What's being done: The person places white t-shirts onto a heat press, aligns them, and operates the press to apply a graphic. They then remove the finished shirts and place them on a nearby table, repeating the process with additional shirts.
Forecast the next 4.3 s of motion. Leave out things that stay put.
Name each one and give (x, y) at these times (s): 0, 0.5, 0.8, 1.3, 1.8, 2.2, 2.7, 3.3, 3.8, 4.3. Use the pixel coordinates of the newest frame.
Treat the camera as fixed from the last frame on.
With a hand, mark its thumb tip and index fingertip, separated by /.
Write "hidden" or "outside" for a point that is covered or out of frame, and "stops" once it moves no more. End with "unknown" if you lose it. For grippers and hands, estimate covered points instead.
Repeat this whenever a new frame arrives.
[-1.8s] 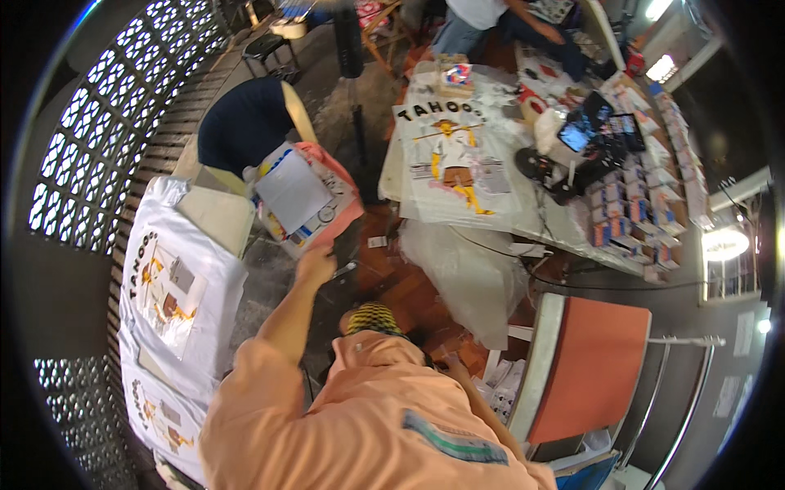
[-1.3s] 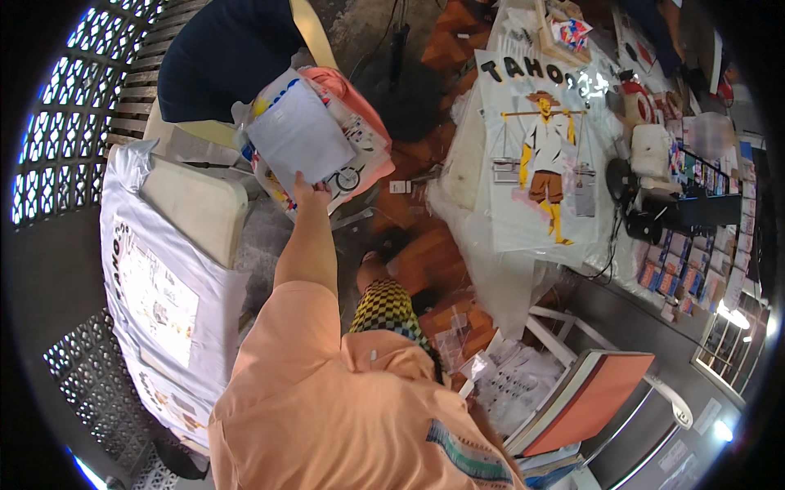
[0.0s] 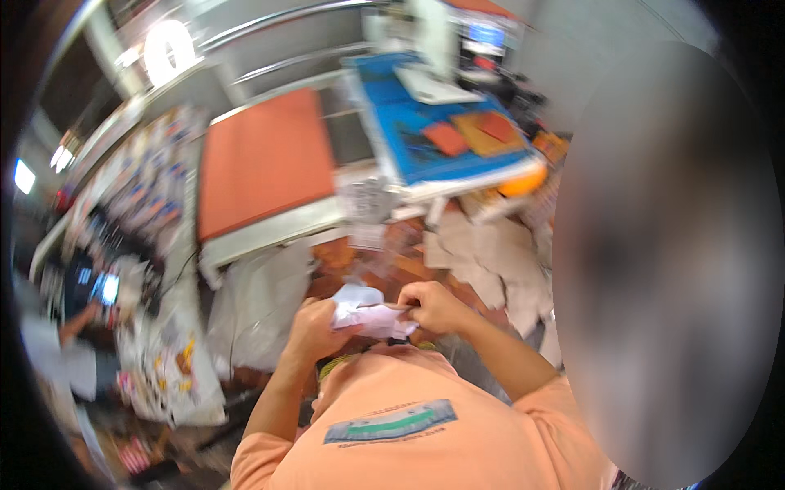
plain white t-shirt: (372, 315) (419, 309) (335, 299) (193, 241) (183, 216) (206, 218) (183, 194) (152, 186) (250, 166) (272, 180)
left hand: (357, 326)/(341, 316) (390, 321)/(383, 313) (321, 300)/(307, 291) (188, 263)/(183, 250) (146, 228)/(138, 210) (136, 235)/(128, 225) (133, 192)/(131, 188) (72, 214)/(68, 218) (186, 179)/(185, 179) (196, 206)/(201, 210)
right hand: (402, 319)/(405, 310) (466, 326)/(483, 321) (388, 299)/(388, 285) (295, 270)/(291, 253) (252, 223)/(263, 212) (336, 231)/(337, 224) (265, 196)/(267, 172) (338, 116)/(348, 113) (322, 124)/(338, 116) (380, 158)/(376, 169)

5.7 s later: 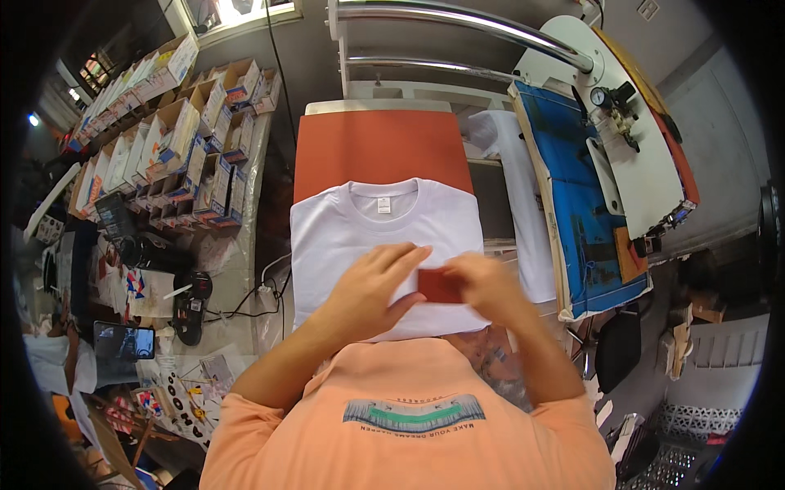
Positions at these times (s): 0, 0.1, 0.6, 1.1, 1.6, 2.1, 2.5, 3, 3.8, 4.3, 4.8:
small red rubber pad: (440, 285) (384, 256) (384, 165) hidden hidden hidden hidden hidden hidden hidden hidden
small clear neck label transfer: hidden hidden hidden hidden hidden hidden hidden hidden (368, 266) (379, 191) (383, 191)
left hand: (386, 281)/(388, 266) (373, 260)/(379, 242) (377, 162)/(382, 155) (368, 194)/(365, 185) (369, 191)/(366, 183) (374, 228)/(368, 199) (314, 234)/(309, 225) (232, 309)/(229, 317) (356, 274)/(349, 271) (369, 205)/(364, 202) (372, 222)/(371, 203)
right hand: (480, 269)/(474, 257) (409, 245)/(406, 242) (400, 187)/(402, 184) (401, 189)/(400, 182) (406, 190)/(405, 187) (399, 216)/(400, 200) (396, 208)/(393, 187) (247, 458)/(213, 462) (382, 269)/(382, 258) (396, 197)/(401, 191) (401, 223)/(403, 202)

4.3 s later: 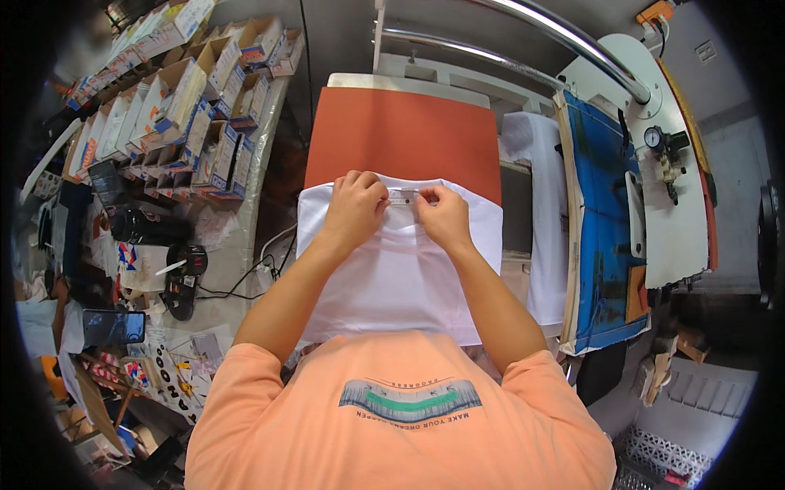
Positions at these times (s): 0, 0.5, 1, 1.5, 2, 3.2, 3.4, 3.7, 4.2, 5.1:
small clear neck label transfer: (402, 198) (406, 198) (407, 200) (407, 199) (409, 199) (396, 257) hidden hidden hidden hidden
sliding heat press head with blue plate: (629, 214) (629, 214) (629, 214) (629, 214) (629, 214) (545, 221) (519, 230) (460, 219) (421, 215) hidden
white t-shirt with TAHOO print: (546, 218) (546, 218) (546, 218) (546, 218) (546, 218) (546, 218) (546, 218) (546, 218) (589, 242) outside
left hand: (387, 206)/(381, 202) (386, 225)/(388, 205) (385, 225)/(391, 203) (385, 224)/(391, 202) (388, 209)/(394, 194) (331, 370)/(326, 362) (338, 382)/(333, 376) (330, 368)/(330, 367) (543, 325)/(544, 308) outside
right hand: (417, 201)/(423, 193) (418, 230)/(423, 208) (419, 232)/(422, 209) (418, 233)/(422, 210) (425, 218)/(428, 207) (564, 294)/(638, 288) (524, 303)/(614, 284) (450, 301)/(538, 264) (601, 278)/(609, 271) unknown

